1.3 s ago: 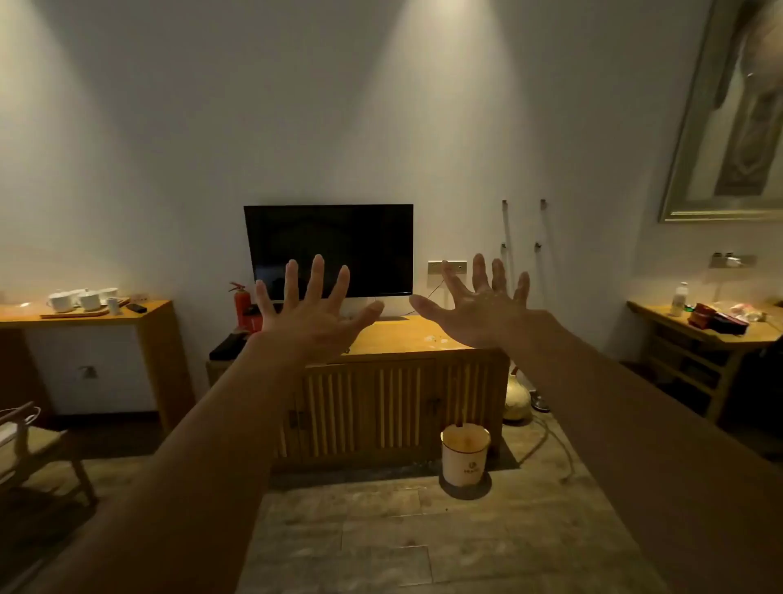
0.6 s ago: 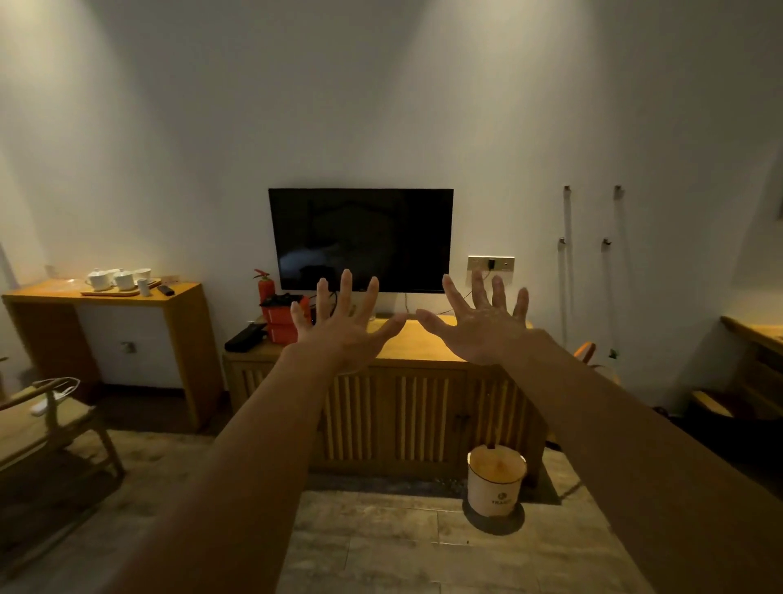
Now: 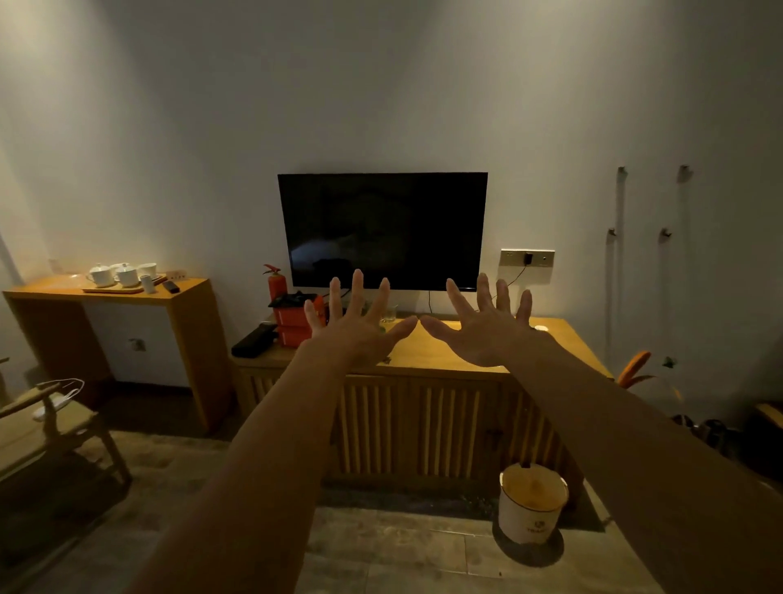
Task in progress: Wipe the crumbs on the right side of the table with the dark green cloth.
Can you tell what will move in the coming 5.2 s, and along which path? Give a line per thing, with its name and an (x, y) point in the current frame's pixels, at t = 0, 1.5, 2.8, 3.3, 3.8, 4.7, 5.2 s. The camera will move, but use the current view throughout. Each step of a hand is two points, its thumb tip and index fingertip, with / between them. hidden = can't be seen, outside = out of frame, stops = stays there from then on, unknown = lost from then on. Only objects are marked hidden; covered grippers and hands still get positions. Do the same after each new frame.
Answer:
dark green cloth: hidden (371, 336) (371, 336) (371, 336) (370, 335) (388, 315) (420, 325)
left hand: (411, 323)/(388, 276) (381, 262)/(369, 250) (350, 302)/(344, 301) (357, 326)/(362, 323) (366, 338)/(368, 332) (381, 310)/(386, 307) (416, 319)/(421, 316)
right hand: (429, 320)/(451, 276) (382, 264)/(393, 250) (369, 304)/(380, 301) (378, 328)/(377, 326) (377, 334)/(376, 334) (389, 305)/(388, 306) (416, 314)/(427, 318)

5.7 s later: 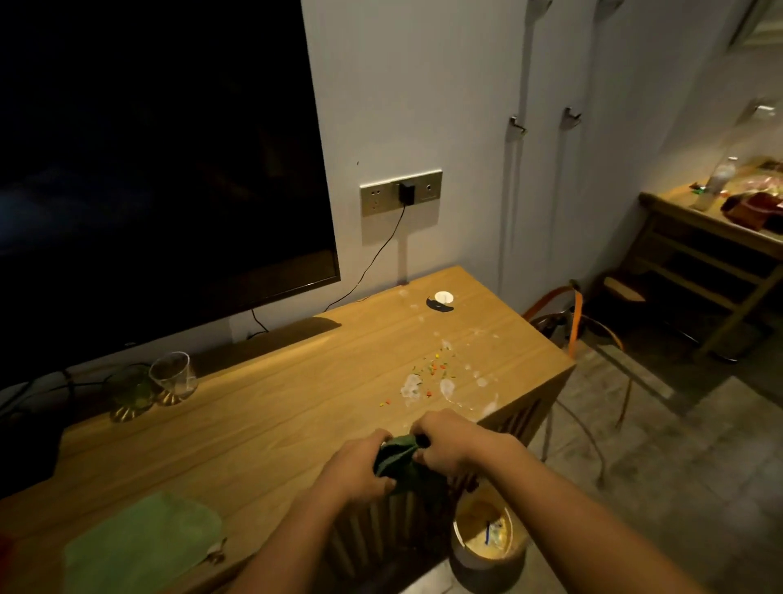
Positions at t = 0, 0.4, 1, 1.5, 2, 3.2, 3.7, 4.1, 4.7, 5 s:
dark green cloth: (406, 465) (459, 446) (430, 325) (405, 269) (402, 286) (398, 338) (361, 375) (362, 392) (410, 417) (436, 420)
left hand: (393, 479)/(396, 443) (435, 449)/(444, 434) (410, 332)/(418, 323) (388, 273)/(397, 267) (396, 288)/(395, 281) (391, 342)/(391, 338) (354, 383)/(352, 376) (362, 404)/(356, 394) (420, 431)/(408, 421) (443, 430)/(431, 422)
right hand: (417, 451)/(410, 446) (459, 425)/(455, 424) (447, 320)/(434, 320) (424, 268)/(409, 264) (413, 290)/(408, 290) (413, 338)/(411, 344) (377, 367)/(373, 373) (380, 384)/(377, 390) (427, 405)/(425, 411) (455, 409)/(452, 415)

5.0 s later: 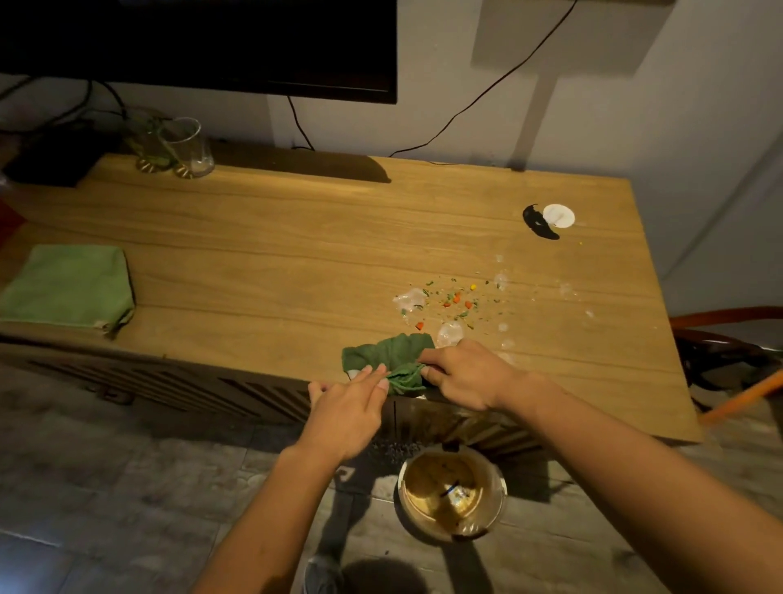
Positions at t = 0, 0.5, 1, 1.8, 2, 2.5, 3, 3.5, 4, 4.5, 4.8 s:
dark green cloth: (390, 361) (426, 388) (465, 440) (484, 355) (450, 266) (396, 226) (398, 234) (406, 279) (422, 324) (449, 365) (459, 386)
colorful crumbs: (455, 300) (455, 300) (455, 300) (455, 300) (455, 300) (455, 300) (455, 300) (420, 326) (471, 288) (470, 300) (470, 300)
left hand: (383, 379)/(386, 359) (416, 414)/(426, 384) (432, 459)/(450, 435) (458, 330)/(465, 319) (425, 253)/(433, 242) (383, 233)/(383, 230) (385, 236)/(390, 230) (393, 287)/(395, 275) (408, 334)/(407, 319) (434, 375)/(430, 355) (445, 397)/(440, 376)
right hand: (421, 366)/(418, 370) (453, 403)/(449, 404) (487, 467)/(473, 442) (515, 328)/(510, 343) (479, 242)/(477, 261) (414, 228)/(418, 236) (417, 230)/(409, 228) (426, 276)/(420, 272) (445, 319)/(436, 317) (472, 366)/(462, 357) (484, 388)/(474, 374)

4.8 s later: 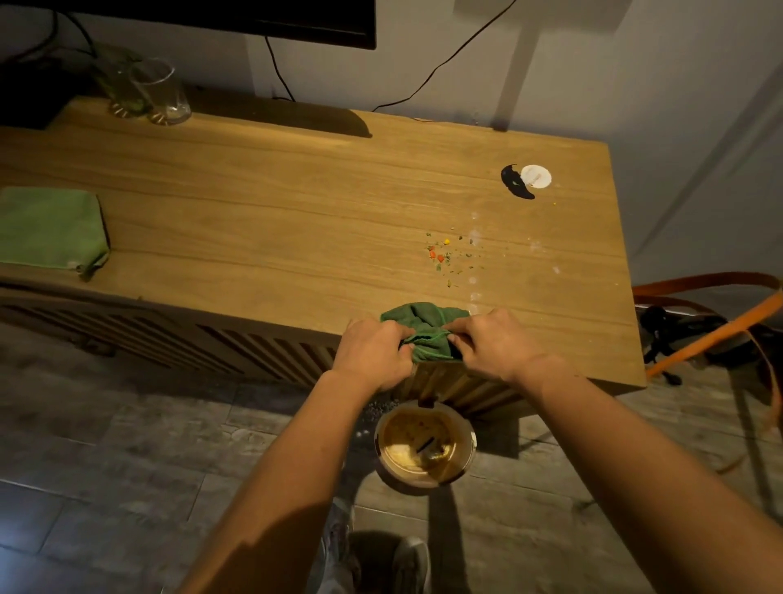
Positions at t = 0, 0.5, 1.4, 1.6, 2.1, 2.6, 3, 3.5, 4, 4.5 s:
dark green cloth: (426, 331) (430, 361) (448, 403) (458, 367) (452, 186) (458, 148) (451, 170) (445, 192) (448, 232) (453, 271)
colorful crumbs: (444, 255) (444, 255) (444, 255) (444, 255) (444, 255) (444, 255) (444, 255) (444, 255) (444, 272) (444, 309)
left hand: (412, 340)/(410, 323) (414, 390)/(422, 373) (426, 389)/(433, 386) (433, 347)/(438, 350) (429, 161)/(439, 167) (440, 144)/(451, 142) (437, 170)/(447, 166) (434, 198)/(442, 194) (438, 245)/(441, 234) (439, 287)/(444, 274)
right hand: (448, 332)/(441, 320) (460, 377)/(449, 369) (470, 384)/(463, 386) (482, 342)/(485, 353) (488, 155)/(487, 173) (479, 140)/(478, 146) (470, 179)/(462, 175) (469, 201)/(457, 201) (472, 243)/(460, 238) (479, 283)/(465, 278)

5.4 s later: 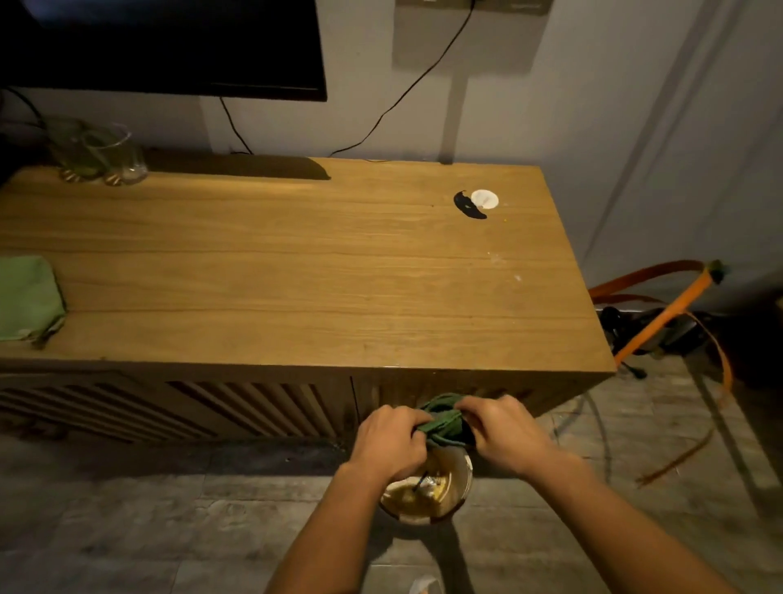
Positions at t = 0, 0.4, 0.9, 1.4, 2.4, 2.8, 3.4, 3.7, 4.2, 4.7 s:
dark green cloth: (444, 421) (440, 435) (473, 321) (476, 179) (435, 196) (456, 235) (449, 321) (442, 366) (461, 377) (527, 200)
left hand: (423, 431)/(434, 411) (417, 429)/(431, 421) (451, 296)/(467, 299) (457, 167)/(464, 160) (416, 194)/(421, 193) (435, 230)/(446, 228) (424, 319)/(435, 312) (416, 361)/(430, 353) (436, 361)/(453, 367) (505, 185)/(517, 189)
right hand: (462, 425)/(450, 411) (458, 426)/(448, 418) (505, 293)/(495, 305) (495, 160)/(483, 172) (449, 188)/(441, 196) (473, 229)/(463, 233) (468, 320)/(458, 321) (461, 368)/(450, 370) (485, 357)/(476, 371) (549, 186)/(549, 203)

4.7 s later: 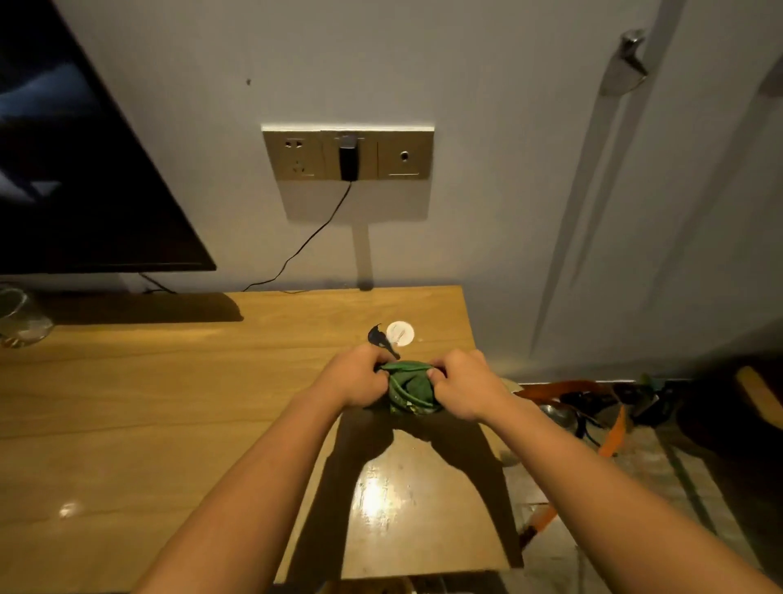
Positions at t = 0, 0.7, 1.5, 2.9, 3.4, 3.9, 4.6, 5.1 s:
dark green cloth: (410, 386) (437, 296) (432, 347) (369, 553) outside (389, 540) (467, 394) (479, 452)
left hand: (384, 372)/(401, 370) (419, 292)/(427, 288) (413, 342)/(424, 334) (342, 559)/(363, 535) outside (359, 502)/(383, 511) (445, 379)/(459, 378) (458, 430)/(473, 429)
right hand: (432, 369)/(433, 387) (453, 288)/(446, 292) (448, 347)/(443, 353) (394, 557)/(390, 543) outside (426, 517)/(443, 536) (485, 379)/(489, 393) (497, 443)/(493, 449)

